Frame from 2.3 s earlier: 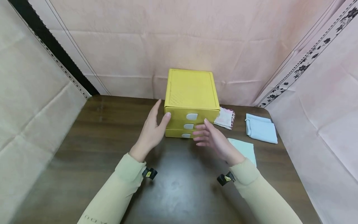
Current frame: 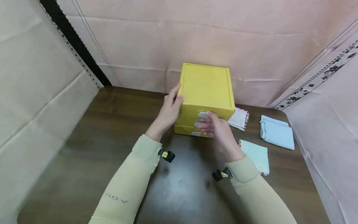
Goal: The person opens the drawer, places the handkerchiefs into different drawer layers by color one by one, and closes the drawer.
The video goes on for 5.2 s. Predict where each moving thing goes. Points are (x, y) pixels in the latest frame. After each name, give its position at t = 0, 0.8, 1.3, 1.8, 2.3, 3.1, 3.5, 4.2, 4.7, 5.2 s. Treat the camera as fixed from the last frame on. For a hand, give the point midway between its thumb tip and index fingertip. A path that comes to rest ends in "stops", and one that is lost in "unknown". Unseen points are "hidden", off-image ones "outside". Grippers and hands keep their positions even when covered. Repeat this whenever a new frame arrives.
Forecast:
yellow plastic drawer with white tab: (205, 114) (205, 116) (207, 117) (209, 124) (210, 131) stops
mint green handkerchief with checkered trim: (255, 156) (255, 156) (255, 156) (255, 156) (255, 156) (255, 156) (255, 156) (261, 153) (264, 155) (262, 166)
right hand: (201, 116) (203, 118) (206, 120) (208, 134) (209, 149) (232, 149) (234, 151) (240, 154) (246, 150) (256, 155)

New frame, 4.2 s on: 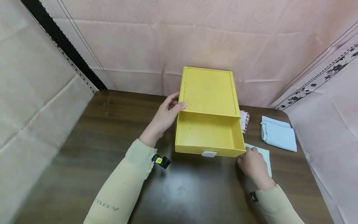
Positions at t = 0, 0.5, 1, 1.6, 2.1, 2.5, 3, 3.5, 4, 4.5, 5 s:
mint green handkerchief with checkered trim: (263, 157) (266, 159) (264, 170) (265, 148) (267, 138) (258, 128) (219, 111) (203, 120) (204, 129) stops
right hand: (241, 157) (247, 154) (258, 159) (267, 140) (270, 128) (257, 119) (228, 99) (215, 118) (221, 129) (220, 127) (240, 132)

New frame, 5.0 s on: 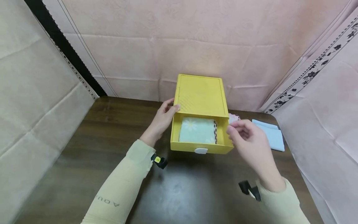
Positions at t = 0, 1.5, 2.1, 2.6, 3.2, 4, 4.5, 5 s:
yellow plastic drawer with white tab: (201, 138) (201, 131) (200, 125) (200, 122) stops
yellow plastic drawer with white tab: hidden hidden (195, 132) (195, 132) (197, 132) (196, 132) (196, 135) (198, 144)
right hand: (227, 128) (196, 145) (199, 130) (199, 129) (196, 137) (194, 135) (194, 144) (194, 160)

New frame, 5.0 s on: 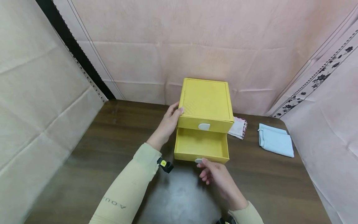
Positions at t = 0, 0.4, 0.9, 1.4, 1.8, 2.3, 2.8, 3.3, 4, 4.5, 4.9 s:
white-pink handkerchief with red checkered trim: (238, 128) (238, 128) (238, 128) (238, 128) (238, 128) (238, 128) (237, 126) (238, 126) (236, 129) (234, 140) (235, 142)
right hand: (198, 163) (199, 169) (211, 171) (238, 153) (239, 139) (240, 133) (241, 127) (236, 133) (233, 136) (235, 142) (234, 136)

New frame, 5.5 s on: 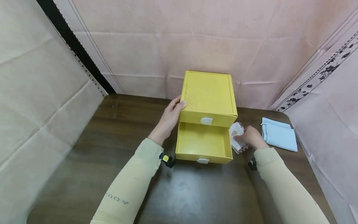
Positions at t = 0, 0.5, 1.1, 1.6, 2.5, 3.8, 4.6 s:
white-pink handkerchief with red checkered trim: (238, 138) (239, 139) (239, 139) (238, 136) (239, 138) (248, 130) (203, 134)
right hand: (238, 135) (240, 132) (241, 129) (241, 137) (240, 135) (256, 125) (209, 131)

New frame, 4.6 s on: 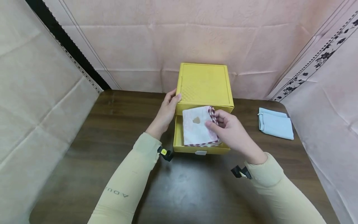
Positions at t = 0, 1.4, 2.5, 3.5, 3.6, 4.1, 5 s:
white-pink handkerchief with red checkered trim: (200, 126) (196, 132) stops
right hand: (206, 123) (201, 127) (206, 128) (197, 130) (200, 132) (206, 142) (213, 168)

